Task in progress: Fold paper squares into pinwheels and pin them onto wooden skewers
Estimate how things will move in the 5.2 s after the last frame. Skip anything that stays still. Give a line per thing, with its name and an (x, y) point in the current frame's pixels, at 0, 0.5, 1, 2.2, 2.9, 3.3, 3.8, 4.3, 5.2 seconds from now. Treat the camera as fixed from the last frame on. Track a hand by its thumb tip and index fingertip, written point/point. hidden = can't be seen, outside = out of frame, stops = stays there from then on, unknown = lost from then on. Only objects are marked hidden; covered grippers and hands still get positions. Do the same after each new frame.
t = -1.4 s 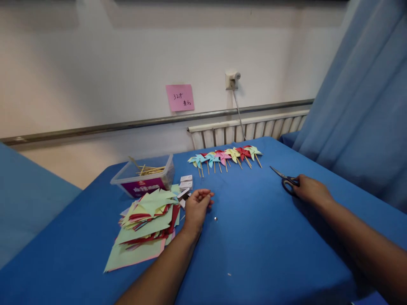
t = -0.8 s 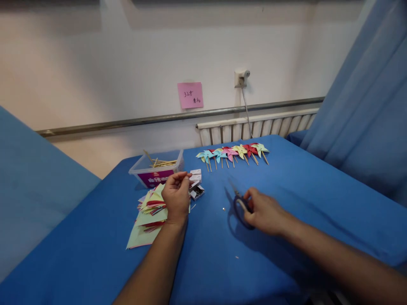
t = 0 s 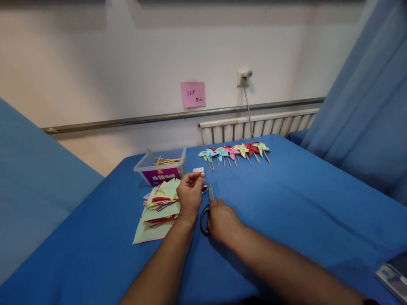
light green paper square: (169, 188) (169, 188) (169, 188) (182, 186) (182, 187) (183, 185) (183, 183) (183, 184) (171, 177)
left hand: (202, 177)/(200, 175) (219, 187)/(218, 185) (222, 191)/(224, 189) (182, 190)/(177, 186) (184, 191)/(177, 186) (184, 186)/(178, 188) (184, 188)/(179, 189) (185, 187)/(179, 191) (168, 181)/(168, 181)
right hand: (211, 221)/(211, 209) (225, 186)/(224, 189) (221, 192)/(222, 192) stops

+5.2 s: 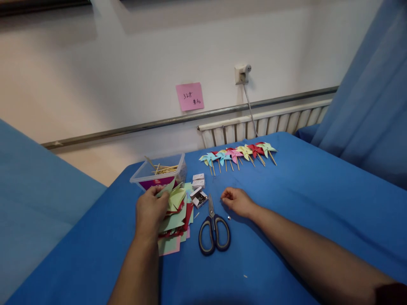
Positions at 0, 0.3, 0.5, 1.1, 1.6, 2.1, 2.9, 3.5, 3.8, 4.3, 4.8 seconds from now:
light green paper square: (167, 188) (167, 184) (169, 181) (217, 192) (223, 188) (223, 188) (213, 195) (209, 194) (211, 194) stops
left hand: (165, 192)/(166, 192) (157, 187)/(156, 185) (163, 183)/(157, 181) (211, 196)/(212, 193) (212, 197)/(206, 180) (215, 193)/(219, 191) (212, 192)/(210, 188) (208, 192)/(207, 185) (212, 192)/(210, 187) (216, 194)/(216, 188) (219, 197)/(216, 190)
right hand: (224, 201)/(222, 200) (223, 201)/(222, 200) (221, 199)/(221, 201) (231, 181)/(218, 198) (227, 185)/(223, 183) (228, 185)/(223, 182) (221, 195)/(220, 196) (219, 208)/(214, 206) (220, 202)/(220, 204) (222, 199)/(223, 203) (223, 198)/(225, 203)

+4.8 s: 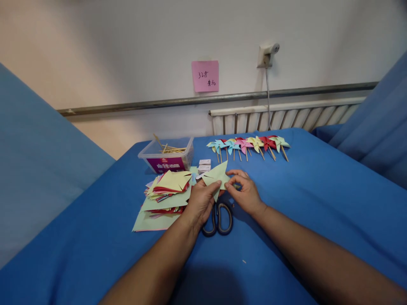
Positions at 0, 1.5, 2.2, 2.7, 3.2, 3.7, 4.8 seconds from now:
light green paper square: (218, 178) (226, 194) (228, 180) (226, 183) (217, 179) stops
left hand: (224, 181)/(221, 175) (227, 195)/(227, 186) (225, 184)/(224, 183) (226, 185)/(219, 187) (217, 179)/(215, 177) (218, 179)/(215, 175) (225, 184)/(217, 186)
right hand: (227, 184)/(229, 189) (226, 191)/(225, 180) (229, 180)/(232, 173) (228, 182)/(231, 176) (228, 191)/(226, 173) (225, 192)/(219, 189) (228, 184)/(230, 188)

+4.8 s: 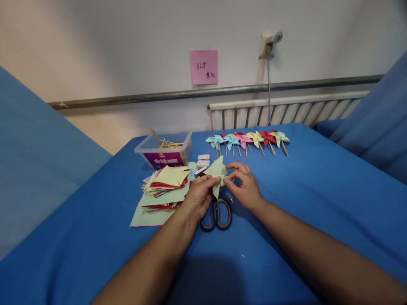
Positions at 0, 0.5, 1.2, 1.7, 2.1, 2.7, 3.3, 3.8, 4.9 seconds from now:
light green paper square: (218, 174) (218, 174) (219, 175) (226, 185) (228, 193) (226, 179) (215, 175) (218, 173) (220, 179)
left hand: (223, 179)/(215, 181) (223, 180)/(215, 181) (223, 179)/(216, 181) (223, 189)/(221, 185) (227, 195)/(223, 188) (226, 181)/(223, 180) (216, 175)/(215, 170) (218, 175)/(219, 172) (225, 180)/(223, 178)
right hand: (226, 179)/(228, 183) (226, 180)/(227, 184) (227, 176)/(229, 176) (238, 166)/(230, 168) (224, 192)/(223, 181) (227, 177)/(230, 170) (229, 186)/(224, 168) (223, 185)/(221, 185) (227, 180)/(230, 185)

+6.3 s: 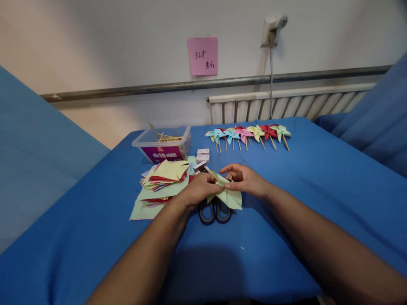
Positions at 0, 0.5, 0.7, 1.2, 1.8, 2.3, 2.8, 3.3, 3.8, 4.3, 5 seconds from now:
light green paper square: (226, 191) (225, 180) (225, 175) (224, 175) (213, 168) (218, 169) (220, 170) (221, 170) stops
left hand: (225, 191)/(226, 190) (223, 182)/(221, 180) (225, 176)/(225, 171) (226, 176)/(226, 169) (213, 167)/(212, 162) (221, 172)/(220, 167) (223, 173)/(222, 169) (224, 174)/(221, 170) (225, 174)/(222, 171) (225, 175)/(224, 171) (226, 176)/(224, 173)
right hand: (225, 187)/(221, 174) (222, 179)/(225, 170) (224, 172)/(229, 165) (224, 172)/(229, 166) (224, 182)/(218, 175) (225, 173)/(227, 177) (224, 173)/(226, 178) stops

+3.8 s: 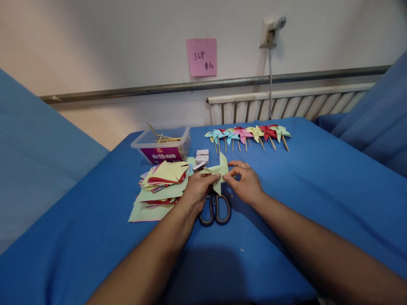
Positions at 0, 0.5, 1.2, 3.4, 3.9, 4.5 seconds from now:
left hand: (224, 176)/(221, 172) (225, 176)/(223, 172) (225, 177)/(223, 175) (220, 173)/(215, 174) (218, 173)/(214, 173) (215, 171)/(211, 172)

